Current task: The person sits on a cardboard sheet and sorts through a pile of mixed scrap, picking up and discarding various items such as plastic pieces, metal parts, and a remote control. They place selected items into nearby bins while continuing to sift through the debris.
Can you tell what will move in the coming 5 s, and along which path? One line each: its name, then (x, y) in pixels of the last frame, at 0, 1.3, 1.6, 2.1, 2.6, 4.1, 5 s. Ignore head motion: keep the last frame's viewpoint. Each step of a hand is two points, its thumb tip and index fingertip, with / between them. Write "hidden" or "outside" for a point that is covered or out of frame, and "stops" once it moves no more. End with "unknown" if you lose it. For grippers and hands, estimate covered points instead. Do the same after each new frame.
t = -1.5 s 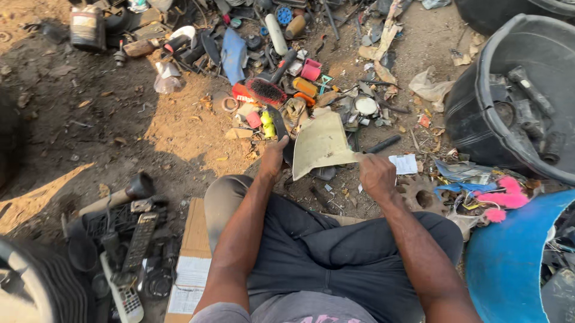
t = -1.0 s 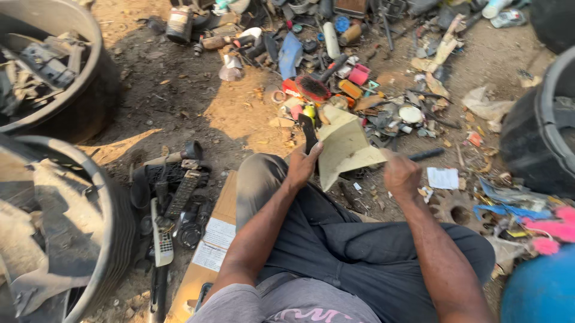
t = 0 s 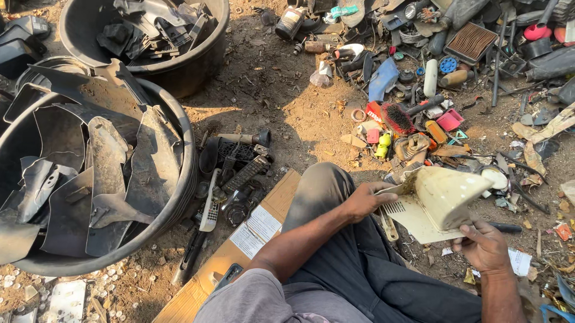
cream plastic panel: (436, 202) (312, 145) (225, 30) (368, 132) (437, 140) (336, 185) (263, 246)
left hand: (395, 199)/(398, 189) (282, 167)/(281, 153) (211, 80)/(201, 59) (336, 158)/(343, 157) (260, 26)/(241, 14) (308, 197)/(288, 179) (243, 243)/(244, 236)
right hand: (463, 222)/(454, 216) (433, 216)/(432, 208) (433, 217)/(433, 210) (386, 165)/(388, 140) (460, 146)/(462, 133) (376, 197)/(366, 194) (372, 148)/(371, 129)

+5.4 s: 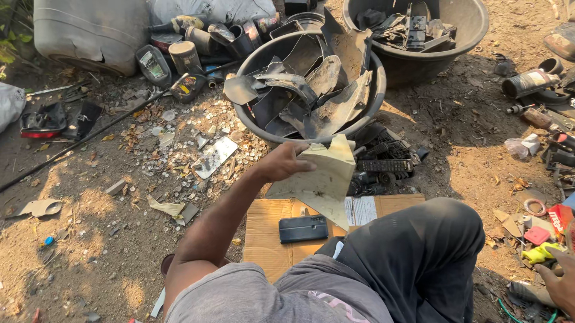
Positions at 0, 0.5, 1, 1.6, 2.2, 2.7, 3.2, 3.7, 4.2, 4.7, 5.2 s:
cream plastic panel: (322, 178) (333, 216) hidden hidden hidden hidden hidden hidden hidden hidden hidden
red brush with black bristles: outside outside outside outside outside (518, 244) (520, 266) (522, 271) (528, 304) outside outside
crumpled tan scrap: outside outside outside outside (573, 290) (561, 290) outside outside hidden hidden hidden
black ribbed rubber grip: (555, 300) (555, 300) (555, 300) (555, 300) (555, 300) (555, 300) (555, 300) (555, 300) (543, 309) (534, 315) outside
left hand: (314, 172)/(318, 164) (326, 199)/(328, 198) outside (539, 272)/(535, 259) (503, 260)/(499, 257) (516, 259)/(513, 257) (510, 280)/(508, 271) (513, 278)/(519, 275) (525, 299)/(545, 300) (496, 319)/(510, 312) (522, 306)/(529, 309)
right hand: (525, 255)/(540, 233) (519, 273)/(533, 255) (525, 280)/(540, 270) outside (559, 252)/outside outside outside outside (506, 300)/(524, 306) outside outside

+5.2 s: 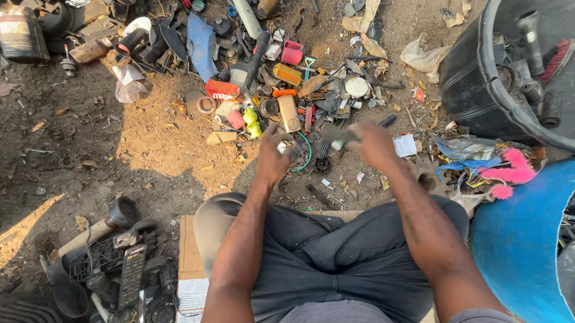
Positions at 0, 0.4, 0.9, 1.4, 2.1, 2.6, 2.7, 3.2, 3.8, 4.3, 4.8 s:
black ribbed rubber grip: (340, 135) (561, 62) hidden hidden hidden hidden hidden hidden hidden hidden hidden
smooth black tube: (386, 122) (390, 122) (252, 132) (273, 121) (266, 118) (249, 120) (255, 122) (253, 120) (275, 113) (256, 116) (217, 122)
flat tan rectangular piece: (288, 113) (288, 113) (288, 113) (298, 127) (280, 129) (273, 81) (277, 76) (279, 99) hidden hidden hidden
bright orange plastic cap: (284, 93) (284, 93) (284, 93) (284, 93) (295, 125) (289, 76) (292, 68) (289, 95) hidden hidden hidden
pink plastic cup: (292, 53) (292, 53) (292, 53) (292, 53) (292, 53) (292, 53) (289, 50) (292, 68) outside hidden hidden
amber rectangular plastic piece: (287, 74) (287, 74) (287, 74) (287, 74) (287, 74) (287, 74) (287, 74) (287, 74) (287, 74) (287, 74) (299, 66)
left hand: (286, 147)/(288, 143) (277, 139)/(273, 136) (271, 128)/(274, 133) (282, 137)/(279, 133) (272, 133)/(270, 133) (268, 129)/(264, 127) (270, 130)/(266, 129) (270, 131)/(265, 128) (288, 133)/(283, 129) (269, 128)/(265, 132) (237, 125)/(232, 125)
right hand: (352, 141)/(355, 128) (369, 137)/(368, 124) (307, 129)/(294, 116) (317, 123)/(314, 120) (296, 119)/(298, 107) (284, 77)/(281, 65) (284, 66)/(279, 53) (290, 99)/(287, 89) outside (345, 149)/(346, 136) (306, 69)/(308, 61)

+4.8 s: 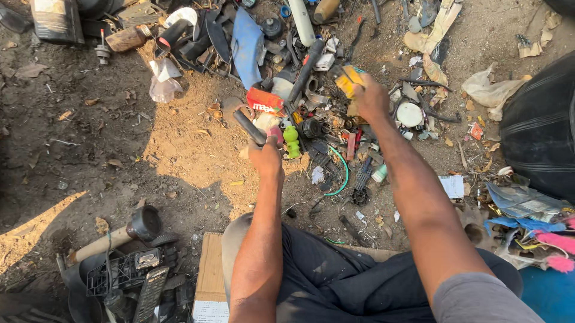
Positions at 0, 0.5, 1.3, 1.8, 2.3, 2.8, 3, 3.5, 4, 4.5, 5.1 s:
smooth black tube: (251, 128) (248, 105) (254, 91) (281, 133) (336, 147) (408, 174) outside outside stops
amber rectangular plastic piece: (349, 82) (416, 152) (365, 177) (405, 169) hidden hidden hidden hidden hidden hidden hidden
black handle with red switch: (305, 70) (305, 70) (305, 70) (305, 70) (305, 70) (305, 70) (305, 70) (305, 70) (303, 64) (345, 183) (324, 197)
round black cap: (311, 128) (311, 128) (311, 128) (311, 128) (311, 128) (311, 128) (313, 126) (318, 122) (362, 176) (377, 176) (558, 121)
left hand: (272, 136)/(267, 135) (274, 124)/(265, 127) (262, 116)/(260, 110) (316, 161)/(311, 160) (347, 179)/(350, 158) (319, 158)/(317, 143) (315, 125)/(321, 100) (319, 132)/(319, 116) (293, 81)/(281, 76) (344, 195)/(337, 174) (326, 169)/(322, 161)
right hand: (356, 84)/(359, 76) (434, 152)/(434, 139) (373, 170)/(364, 164) (421, 166)/(411, 162) outside (427, 200)/(439, 192) outside (342, 202)/(344, 174) (345, 187)/(354, 166) (378, 191)/(370, 160) (489, 163)/(504, 141)

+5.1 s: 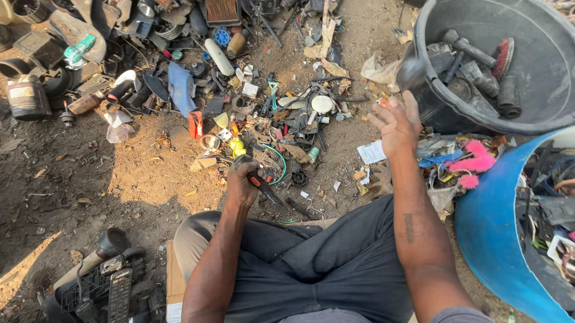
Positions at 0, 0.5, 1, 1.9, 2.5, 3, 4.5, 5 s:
black handle with red switch: (261, 184) (265, 178) (261, 178) (54, 308) (22, 290) stops
round black cap: (411, 74) (442, 71) (472, 69) stops
yellow-green plastic toy: (237, 147) (237, 147) (237, 147) (237, 147) (247, 143) (305, 155) hidden hidden
brown flat scrap: (297, 153) (297, 153) (297, 153) (297, 153) (297, 153) hidden (467, 126) (449, 156)
left hand: (259, 162)/(255, 157) (249, 159)/(253, 162) (236, 153)/(241, 155) (105, 245)/(74, 245) (252, 150)/(245, 147) (243, 160)/(242, 156) (244, 149)/(241, 147) (257, 160)/(253, 159)
right hand: (366, 115)/(374, 97) (282, 192)/(285, 181) (277, 193)/(288, 185) (285, 196)/(282, 183) (285, 182)/(285, 163) (303, 156)/(304, 151) (408, 121)/(419, 108) (300, 156)/(301, 149)

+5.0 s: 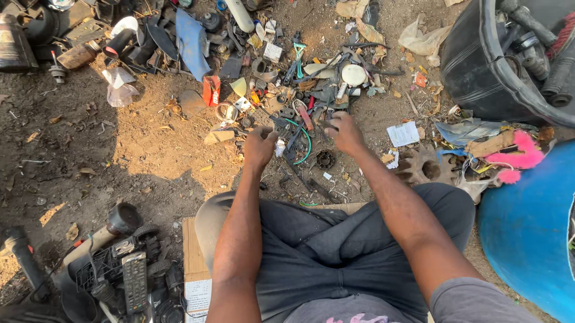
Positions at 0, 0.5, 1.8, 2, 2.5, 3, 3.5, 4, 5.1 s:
curved green tube: (308, 140) (307, 138) (278, 120) (272, 119) (562, 88) (331, 142) (350, 118) hidden hidden
small mint-green cap: (339, 134) (339, 134) (339, 134) (339, 134) (339, 134) (337, 134) (353, 130) hidden hidden
black comb-like plastic piece: hidden (260, 127) (227, 117) (228, 122) (238, 116) (238, 126) (244, 123) (272, 133) (246, 123)
left hand: (275, 133)/(270, 130) (266, 131)/(265, 128) (232, 123)/(231, 123) (233, 122)/(232, 123) (243, 119)/(243, 117) (244, 125)/(245, 126) (248, 122)/(250, 123) (264, 119)/(271, 120) (253, 123)/(245, 120)
right hand: (323, 131)/(324, 124) (308, 147)/(317, 147) (278, 124)/(287, 121) (274, 127)/(284, 121) outside (343, 134)/(330, 132) (352, 125)/(346, 123) (516, 187)/(541, 176) (308, 153)/(302, 147)

